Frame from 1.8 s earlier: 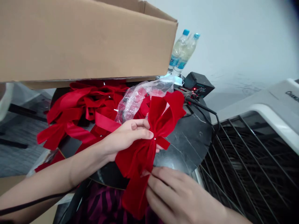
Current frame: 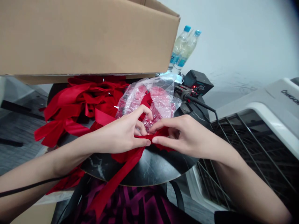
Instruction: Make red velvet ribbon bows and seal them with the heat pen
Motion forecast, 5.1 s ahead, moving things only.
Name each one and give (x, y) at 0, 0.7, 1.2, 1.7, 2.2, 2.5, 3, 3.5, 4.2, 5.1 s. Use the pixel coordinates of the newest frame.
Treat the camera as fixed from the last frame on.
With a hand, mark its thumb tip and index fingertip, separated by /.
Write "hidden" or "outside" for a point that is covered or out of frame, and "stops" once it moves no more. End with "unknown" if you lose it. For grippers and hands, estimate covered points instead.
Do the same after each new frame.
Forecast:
red velvet ribbon bow: (147, 139) (147, 133) (144, 127) (144, 123) (147, 120) (151, 126) (153, 127) (150, 122) (146, 127) (145, 128)
black corded heat pen: (195, 100) (195, 100) (195, 100) (195, 100) (195, 100) (195, 100) (195, 100) (196, 100) (201, 125) (181, 141)
left hand: (155, 142)/(152, 122) (151, 134)/(153, 117) (147, 126)/(143, 111) (146, 121)/(140, 104) (150, 117)/(136, 110) (154, 122)/(143, 116) (153, 127)/(154, 125) (151, 123)/(153, 118) (147, 126)/(149, 123) (146, 128)/(149, 124)
right hand: (154, 140)/(150, 137) (157, 135)/(155, 134) (164, 133)/(160, 131) (148, 132)/(145, 134) (170, 156)/(166, 154) (153, 156)/(152, 163) (154, 125)/(154, 130) (186, 99)/(193, 97) (202, 126)/(202, 125) (167, 138)/(172, 135)

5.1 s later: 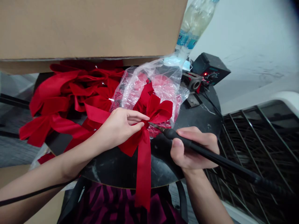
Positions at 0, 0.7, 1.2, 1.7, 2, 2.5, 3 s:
black corded heat pen: (194, 146) (192, 146) (192, 156) (190, 155) (189, 158) (240, 125) (225, 92)
right hand: (172, 138)/(179, 135) (168, 136)/(173, 133) (173, 141)/(174, 141) (167, 141)/(170, 140) (165, 141)/(167, 140) (237, 122)/(246, 122) (217, 89)/(225, 90)

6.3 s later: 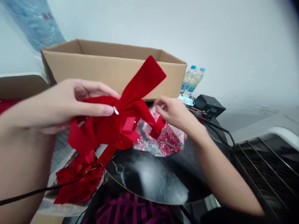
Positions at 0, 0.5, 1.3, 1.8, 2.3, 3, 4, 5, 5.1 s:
red velvet ribbon bow: hidden (152, 149) (155, 148) (155, 148) (155, 148) (155, 148) (174, 166) (167, 148) (167, 146)
short red velvet strip: hidden (164, 122) (172, 119) (162, 121) (161, 127) (160, 133) (176, 152) (187, 150) (188, 148)
right hand: (152, 111)/(149, 111) (159, 128)/(165, 128) (175, 121)/(176, 118) (168, 125)/(165, 115) (163, 132)/(165, 129) (162, 135)/(160, 134) (181, 155)/(183, 157) (179, 155)/(184, 157) (187, 152)/(191, 155)

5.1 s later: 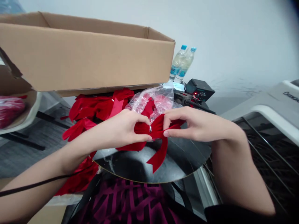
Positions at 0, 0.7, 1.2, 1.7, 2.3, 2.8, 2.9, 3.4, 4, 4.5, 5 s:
red velvet ribbon bow: (150, 130) (151, 125) (150, 120) (151, 125) (151, 124) (152, 125) (152, 124) (152, 123) (151, 125) (155, 126) (155, 131)
short red velvet strip: (171, 129) (165, 128) (154, 120) (152, 122) (152, 124) (152, 125) (152, 124) (152, 124) (151, 125) (156, 125) (156, 132)
left hand: (152, 139)/(151, 129) (154, 127)/(153, 135) (153, 118)/(150, 119) (156, 127)/(152, 125) (150, 122)/(149, 120) (150, 126)/(148, 121) (150, 126)/(148, 122) (151, 121)/(150, 120) (151, 125)/(149, 120) (155, 124)/(153, 121) (155, 127)/(152, 120)
right hand: (169, 133)/(174, 136) (171, 129)/(170, 130) (155, 125)/(155, 129) (154, 125)/(155, 130) (154, 127)/(156, 129) (152, 128)/(156, 130) (152, 128)/(156, 130) (154, 129)/(157, 130) (154, 130)/(157, 132) (158, 131)/(161, 132) (155, 134)/(159, 135)

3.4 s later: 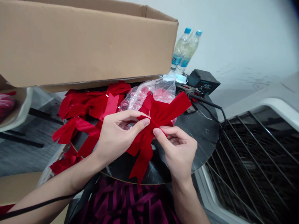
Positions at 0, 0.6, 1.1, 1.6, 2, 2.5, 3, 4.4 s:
red velvet ribbon bow: (151, 122) (151, 124) (155, 125) (155, 132) (153, 129) (153, 123) (144, 130) (145, 111)
short red velvet strip: (151, 124) (150, 124) (156, 125) (156, 133) (153, 130) (152, 125) hidden hidden
left hand: (151, 121)/(149, 119) (151, 125)/(148, 118) (155, 124)/(153, 120) (155, 127)/(151, 119) (150, 131)/(152, 131) (148, 128)/(145, 121) (147, 131)/(143, 129) (149, 110)/(142, 109)
right hand: (154, 129)/(158, 131) (154, 131)/(157, 132) (158, 131)/(162, 133) (155, 136)/(160, 136) (157, 133)/(159, 132) (158, 130)/(157, 128) (153, 146)/(150, 140) (155, 126)/(150, 127)

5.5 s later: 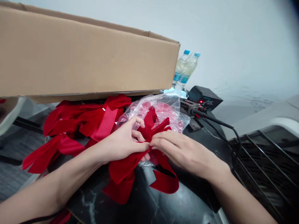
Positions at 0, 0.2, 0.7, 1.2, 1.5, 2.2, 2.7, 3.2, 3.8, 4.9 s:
red velvet ribbon bow: (149, 146) (149, 146) (153, 139) (155, 140) (155, 141) (150, 133) (151, 133) (157, 139) (165, 145) (154, 131)
left hand: (156, 147)/(144, 129) (152, 149)/(147, 130) (156, 143)/(152, 128) (158, 144)/(153, 127) (158, 144)/(152, 128) (154, 131)/(145, 121) (153, 131)/(145, 117) (156, 141)/(150, 119) (164, 146)/(167, 143) (153, 132)/(154, 125)
right hand: (159, 147)/(151, 146) (156, 147)/(152, 146) (167, 148)/(170, 138) (163, 153)/(167, 145) (171, 149)/(168, 149) (168, 147)/(168, 142) (153, 146)/(149, 141) (159, 141)/(158, 142) (163, 145)/(162, 146) (190, 141)/(188, 142)

